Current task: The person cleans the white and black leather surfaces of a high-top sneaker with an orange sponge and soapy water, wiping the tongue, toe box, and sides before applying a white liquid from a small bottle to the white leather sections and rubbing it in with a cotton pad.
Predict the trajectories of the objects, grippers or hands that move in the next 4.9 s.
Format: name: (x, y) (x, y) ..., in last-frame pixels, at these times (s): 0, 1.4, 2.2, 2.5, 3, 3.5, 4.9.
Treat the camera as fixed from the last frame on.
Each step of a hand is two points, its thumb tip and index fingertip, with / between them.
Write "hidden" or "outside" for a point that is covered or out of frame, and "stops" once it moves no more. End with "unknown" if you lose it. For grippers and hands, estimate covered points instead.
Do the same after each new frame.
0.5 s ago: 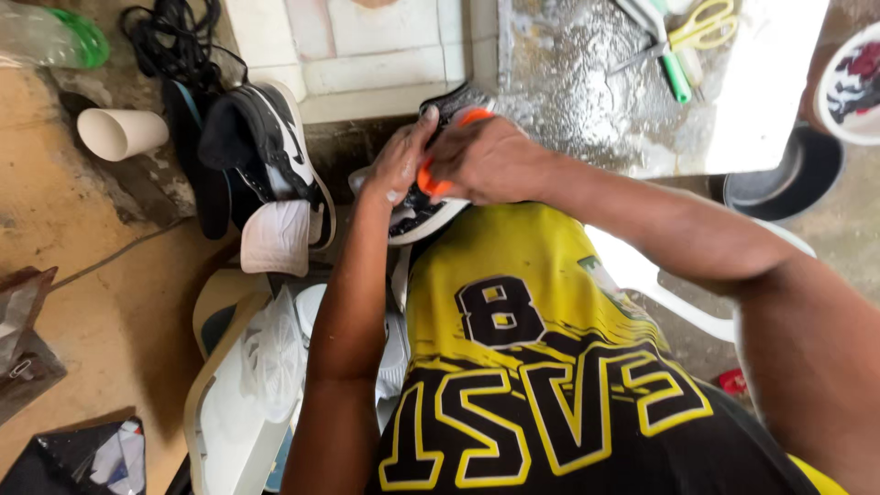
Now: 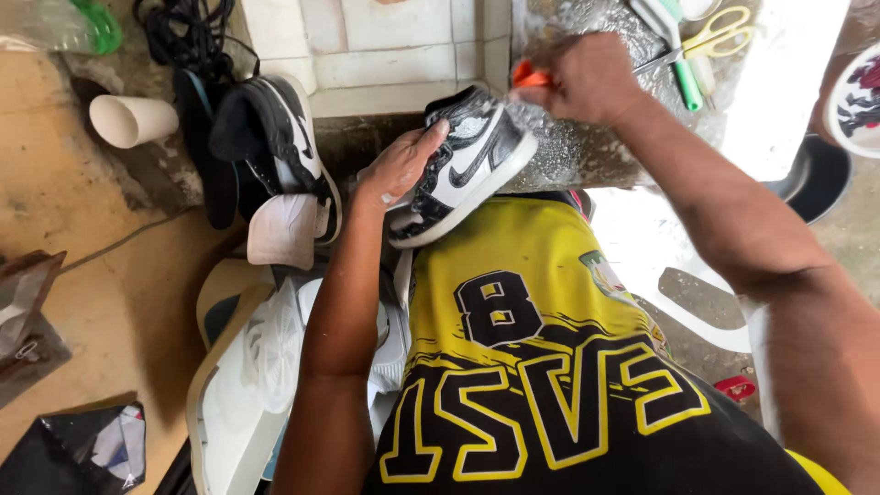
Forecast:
black and white high-top sneaker: (461, 168) (445, 163) (443, 166) (433, 155) (425, 149) (456, 158) (466, 138)
orange scrub brush: (528, 78) (506, 107) (494, 90) (492, 111) (467, 138) (509, 124) (523, 96)
left hand: (436, 128)/(447, 147) (431, 154)/(429, 128) (443, 156)/(445, 114) (440, 127)/(442, 96) (435, 105)/(443, 90) (466, 158)/(468, 123) (454, 149)/(438, 129)
right hand: (492, 121)/(506, 107) (499, 106)/(501, 119) (469, 117)/(479, 113) (468, 142)/(483, 125) (466, 148)/(473, 128) (510, 119)/(499, 121) (517, 106)/(525, 113)

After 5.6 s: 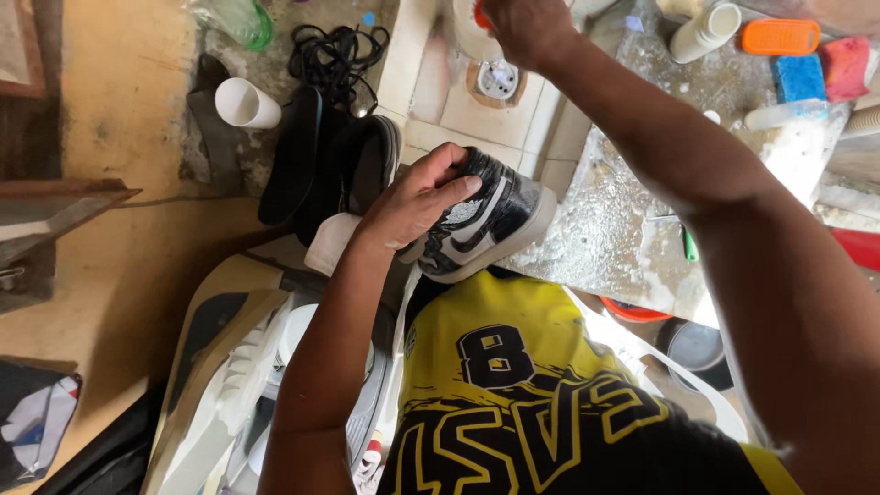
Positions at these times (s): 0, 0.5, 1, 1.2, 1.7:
black and white high-top sneaker: (484, 217) (478, 194) (458, 229) (487, 233) (535, 235)
orange scrub brush: (483, 14) (498, 108) (516, 223) (584, 187) (597, 212)
left hand: (479, 182)/(480, 173) (482, 159)/(484, 154) (493, 174)/(498, 164) (497, 201)/(506, 187) (516, 247)/(529, 212)

